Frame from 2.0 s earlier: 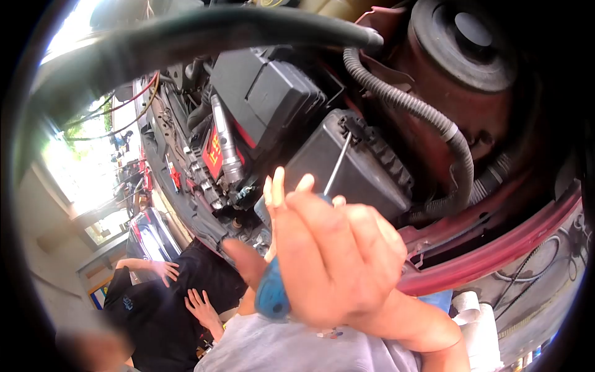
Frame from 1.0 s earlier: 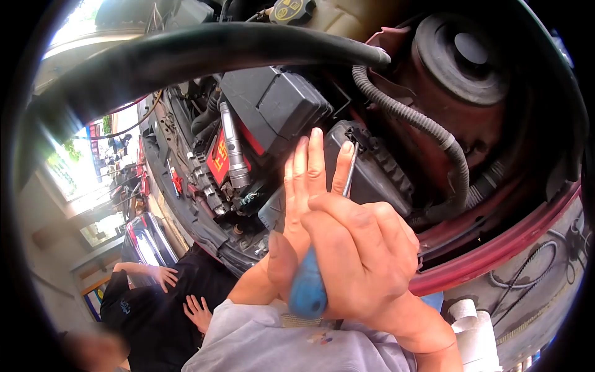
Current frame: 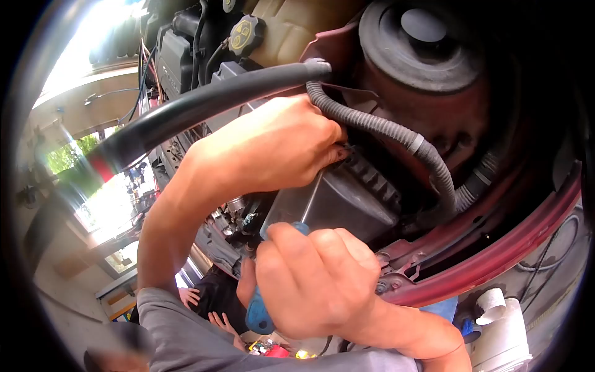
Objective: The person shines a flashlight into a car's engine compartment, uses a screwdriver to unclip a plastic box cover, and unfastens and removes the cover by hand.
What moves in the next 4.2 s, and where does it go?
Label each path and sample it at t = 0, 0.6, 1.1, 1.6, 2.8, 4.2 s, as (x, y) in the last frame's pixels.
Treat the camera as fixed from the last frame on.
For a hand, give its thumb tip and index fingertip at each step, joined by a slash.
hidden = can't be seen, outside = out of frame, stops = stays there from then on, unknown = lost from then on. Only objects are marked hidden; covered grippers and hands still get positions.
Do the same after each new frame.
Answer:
blue-handled screwdriver: (300, 227) (299, 230) (300, 232) (296, 229) (297, 232) (317, 271)
left hand: (327, 155)/(331, 145) (331, 155)/(337, 142) (335, 154)/(338, 139) (337, 151)/(333, 143) (321, 137)/(315, 133) (310, 141)/(308, 137)
right hand: (259, 261)/(281, 250) (249, 264)/(282, 252) (263, 256)/(283, 251) (274, 253)/(286, 246) (273, 255)/(282, 252) (268, 311)/(289, 291)

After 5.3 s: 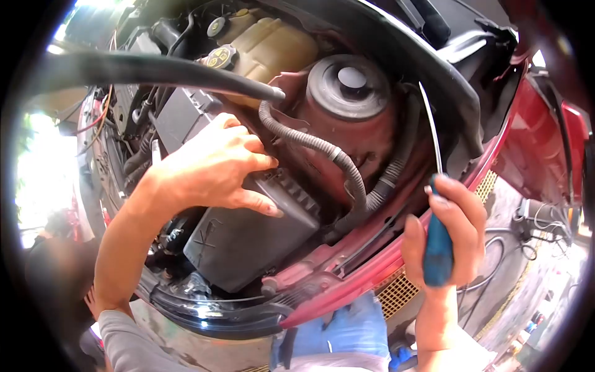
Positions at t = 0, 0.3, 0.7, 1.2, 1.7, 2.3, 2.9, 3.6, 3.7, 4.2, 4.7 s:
blue-handled screwdriver: (441, 179) (473, 135) (446, 17) (424, 23) (380, 33) stops
left hand: (266, 216)/(269, 164) (278, 225)/(263, 165) (274, 228)/(256, 169) (268, 230)/(226, 170) (244, 235)/(208, 201) (235, 225)/(208, 203) (232, 227)/(207, 203) (231, 229)/(206, 204) (230, 228)/(205, 203) (230, 229)/(206, 205) (225, 222)/(204, 206)
right hand: (412, 213)/(438, 199) (453, 167)/(466, 157) (451, 38)/(440, 12) (428, 57)/(417, 23) (292, 211)/(285, 170) (264, 178)/(269, 162) (261, 175)/(267, 160) (259, 172)/(266, 162) (254, 169)/(265, 162) (250, 166)/(261, 158) (250, 166)/(255, 157)

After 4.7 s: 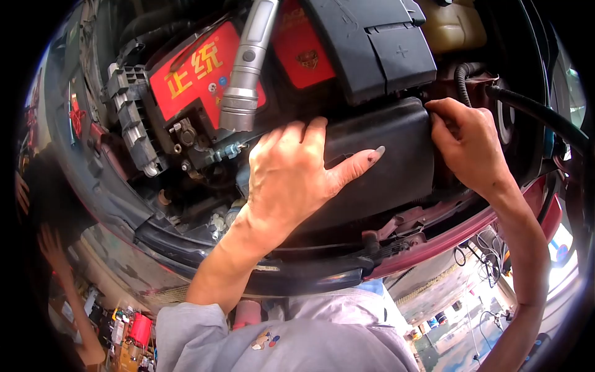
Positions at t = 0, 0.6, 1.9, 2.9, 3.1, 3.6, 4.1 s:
left hand: (366, 161)/(318, 124) (229, 205)/(227, 192) (236, 193)/(239, 196) (240, 196)/(234, 185) (243, 201)/(239, 202) (242, 198)/(238, 197) (241, 199)/(239, 203)
right hand: (436, 119)/(430, 108) (439, 115)/(429, 99) (433, 112)/(424, 98) stops

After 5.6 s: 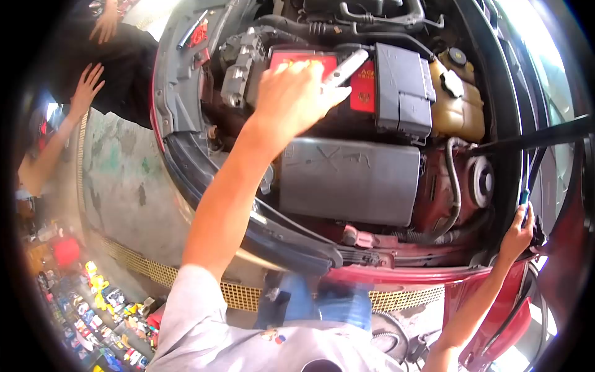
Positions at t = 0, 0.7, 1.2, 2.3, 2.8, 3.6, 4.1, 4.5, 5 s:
blue-handled screwdriver: (524, 195) (519, 272) (441, 223) (390, 226) (379, 224) (397, 224) (388, 224) stops
silver flashlight: (338, 74) (231, 255) (263, 233) (290, 225) (287, 227) (282, 222) (287, 232) stops
left hand: (341, 93)/(313, 76) (235, 261)/(224, 238) (263, 240)/(253, 204) (300, 235)/(288, 200) (294, 235)/(286, 209) (287, 240)/(277, 208) (298, 240)/(287, 216) stops
right hand: (524, 207)/(530, 203) (529, 274)/(523, 276) (489, 257)/(452, 227) (401, 244)/(401, 210) (385, 251)/(387, 221) (396, 241)/(405, 223) (392, 248)/(400, 224) (388, 247)/(395, 224) (390, 245)/(396, 230)

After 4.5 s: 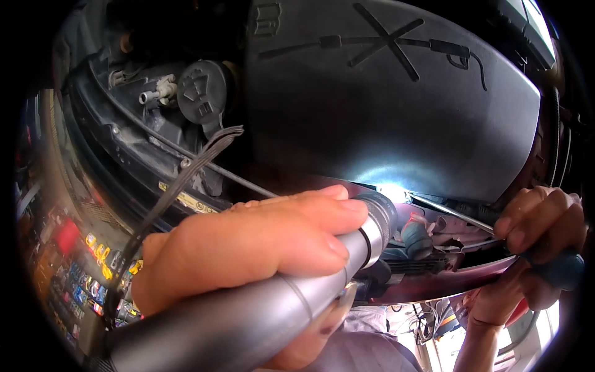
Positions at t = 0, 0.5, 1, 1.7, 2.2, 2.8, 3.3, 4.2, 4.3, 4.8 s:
blue-handled screwdriver: (507, 238) (500, 237) (508, 217) (516, 221) (491, 225) (482, 220) (496, 238) (463, 218) (460, 214) (476, 223)
silver flashlight: (274, 302) (269, 300) (211, 283) (215, 306) (235, 332) (197, 292) (195, 293) (201, 284) (197, 279) (169, 249)
left hand: (316, 312)/(277, 241) (314, 302)/(267, 236) (271, 316)/(217, 192) (202, 333)/(185, 217) (188, 348)/(218, 264) (260, 328)/(194, 207) (241, 331)/(196, 235) (243, 326)/(198, 210) (250, 316)/(212, 200) (254, 305)/(258, 224)
right hand: (498, 293)/(533, 263) (501, 289)/(521, 262) (550, 279)/(542, 218) (523, 232)/(503, 217) (501, 242)/(489, 233) (492, 254)/(488, 232) (516, 284)/(504, 266) (453, 245)/(463, 220) (455, 240)/(464, 218) (462, 245)/(465, 231)

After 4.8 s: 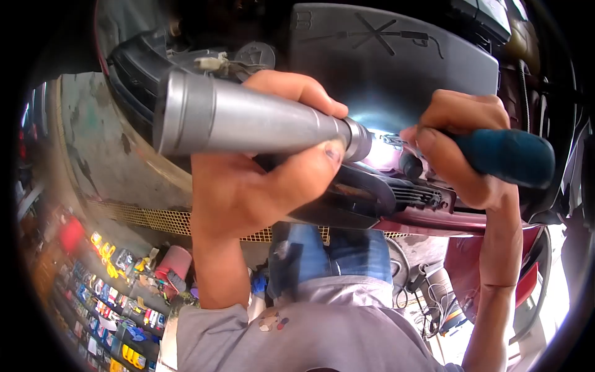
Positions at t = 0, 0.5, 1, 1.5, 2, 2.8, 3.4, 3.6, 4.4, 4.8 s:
blue-handled screwdriver: (444, 144) (465, 145) (459, 155) (449, 165) (438, 175) stops
silver flashlight: (270, 123) (284, 88) (319, 95) (299, 93) (293, 95) (310, 85) (301, 77) (301, 84) (292, 85) (276, 100)
left hand: (316, 155)/(322, 108) (325, 78)/(310, 83) (357, 88)/(331, 109) (332, 88)/(313, 102) (325, 84)/(308, 99) (336, 87)/(315, 88) (320, 66)/(306, 83) (325, 78)/(310, 94) (313, 65)/(315, 89) (298, 80)/(298, 106)
right hand: (430, 144)/(434, 142) (437, 145)/(437, 149) (436, 155)/(435, 151) (412, 153)/(416, 147) (404, 180)/(426, 145) (486, 127)/(470, 143) (495, 130)/(477, 149) (491, 133)/(476, 146) (479, 135)/(476, 138) (421, 247)/(480, 168)

